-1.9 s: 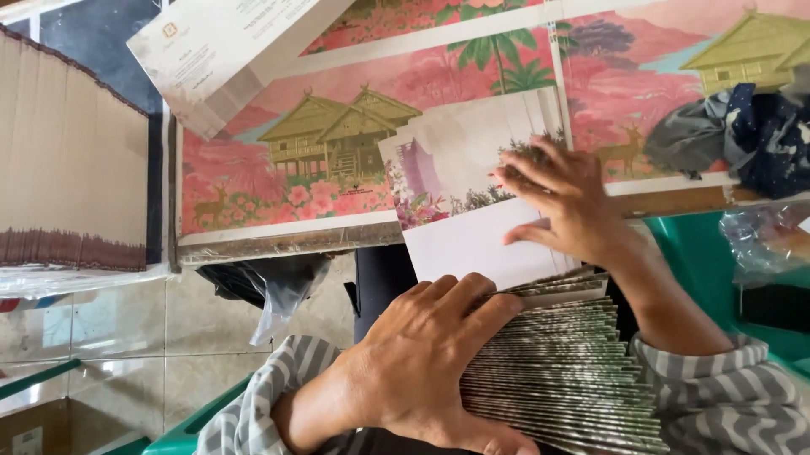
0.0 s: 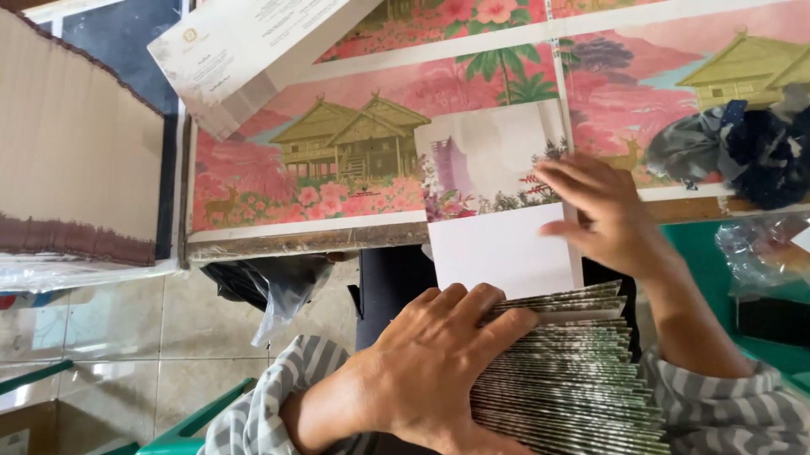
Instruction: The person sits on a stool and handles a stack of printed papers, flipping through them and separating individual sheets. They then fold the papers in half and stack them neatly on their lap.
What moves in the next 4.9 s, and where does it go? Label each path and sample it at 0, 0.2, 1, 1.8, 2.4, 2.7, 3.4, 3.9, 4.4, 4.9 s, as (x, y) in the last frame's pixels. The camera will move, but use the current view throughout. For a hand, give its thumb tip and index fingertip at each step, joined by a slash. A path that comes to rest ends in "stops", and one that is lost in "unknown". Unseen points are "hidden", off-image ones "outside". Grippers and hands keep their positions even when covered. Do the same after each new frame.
left hand: outside/(533, 313) outside/(527, 271) outside/(527, 291) (524, 454)/(502, 309) (526, 444)/(502, 301) outside/(501, 317) outside/(523, 291) (528, 451)/(509, 292) outside/(517, 295) outside/(516, 309)
right hand: (550, 226)/(536, 190) (519, 237)/(525, 226) unknown

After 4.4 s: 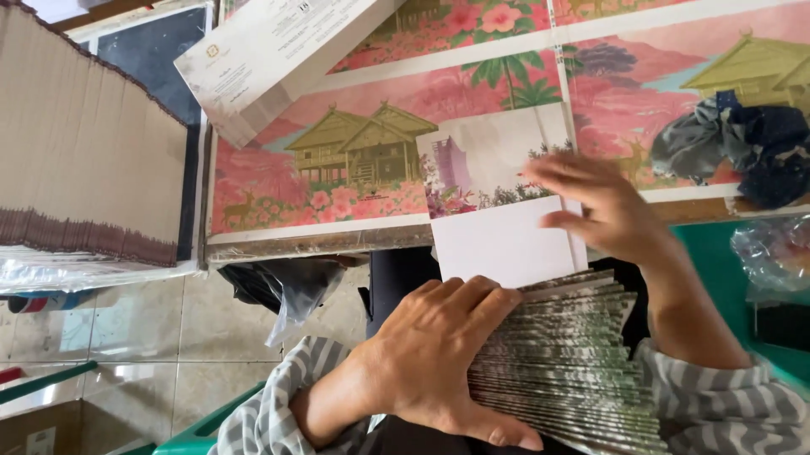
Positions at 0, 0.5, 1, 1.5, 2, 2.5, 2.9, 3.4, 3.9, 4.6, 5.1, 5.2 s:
left hand: (527, 444)/(519, 289) (526, 452)/(518, 302) (517, 448)/(517, 299) (517, 443)/(516, 293) (514, 438)/(511, 284) (515, 430)/(515, 282) (519, 441)/(527, 295) (521, 437)/(517, 287) (520, 426)/(518, 279) (561, 386)/(548, 263) (561, 401)/(522, 293) (570, 403)/(529, 293)
right hand: (549, 223)/(529, 190) (524, 222)/(519, 177) (523, 225)/(524, 180) (526, 223)/(524, 201) (532, 230)/(532, 227) (535, 236)/(535, 227) (532, 224)/(534, 211) (527, 226)/(535, 230) (554, 242)/(531, 242) (599, 276)/(552, 266) unknown

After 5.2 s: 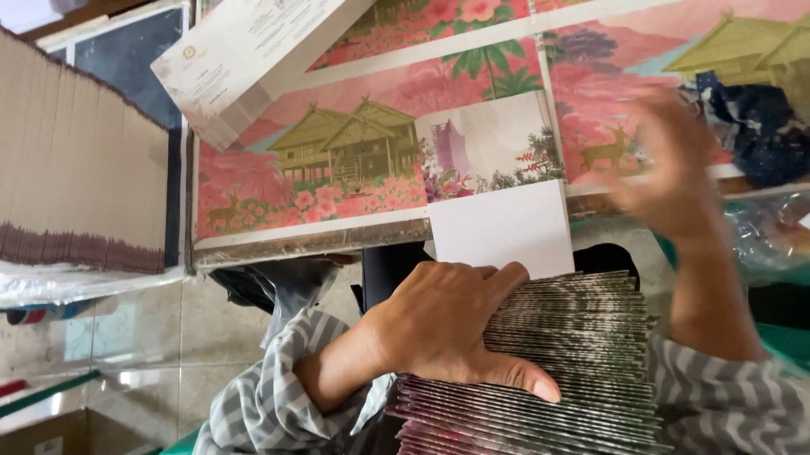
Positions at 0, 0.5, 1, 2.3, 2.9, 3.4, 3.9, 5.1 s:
stack of printed invitation cards: (534, 329) (526, 328) (522, 324) (512, 320) stops
left hand: (544, 398)/(511, 288) (529, 387)/(517, 269) (528, 378)/(522, 241) (509, 376)/(512, 247) (507, 381)/(507, 243) (502, 381)/(507, 247) (500, 380)/(505, 258) (506, 396)/(512, 272)
right hand: (596, 167)/(632, 107) (562, 218)/(531, 180) (540, 218)/(520, 170) (553, 225)/(524, 192) (513, 224)/(517, 177) (516, 223)/(518, 174) (521, 222)/(521, 198) (529, 211)/(519, 155)

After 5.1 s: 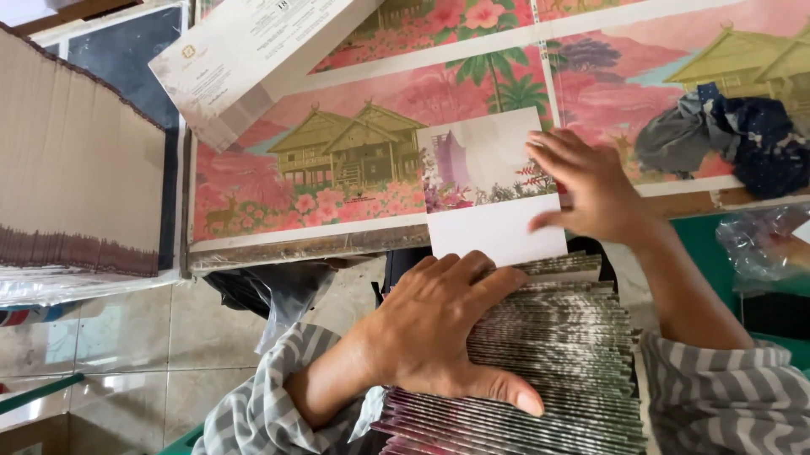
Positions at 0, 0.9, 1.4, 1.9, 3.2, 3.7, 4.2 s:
stack of printed invitation cards: (521, 331) (523, 349) (515, 321) (505, 291) (506, 279) (506, 288) (524, 197)
left hand: (525, 405)/(524, 277) (536, 411)/(533, 275) (493, 419)/(526, 273) (511, 290)/(477, 192) (520, 234)/(471, 201) (504, 255)/(468, 204) (417, 269)/(344, 160)
right hand: (535, 215)/(525, 158) (571, 243)/(537, 245) (600, 225)/(558, 195) (491, 331)/(495, 195) (501, 206)/(517, 185) (593, 382)/(579, 294) (654, 300)/(672, 246)

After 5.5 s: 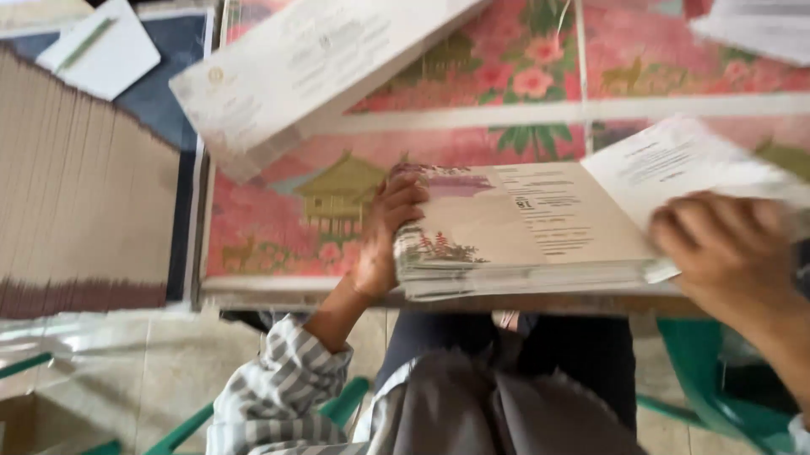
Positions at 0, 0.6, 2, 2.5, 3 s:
stack of printed invitation cards: (557, 221) (546, 294) (518, 292) (505, 249) (494, 233)
left hand: (421, 246)/(419, 219) (402, 296)/(414, 295) (360, 289)/(336, 269) (383, 258)/(357, 225) (546, 378)/(513, 293)
right hand: (689, 246)/(671, 229) (638, 298)/(627, 295) (653, 360)/(711, 291) (594, 304)/(627, 267) (560, 311)/(595, 271)

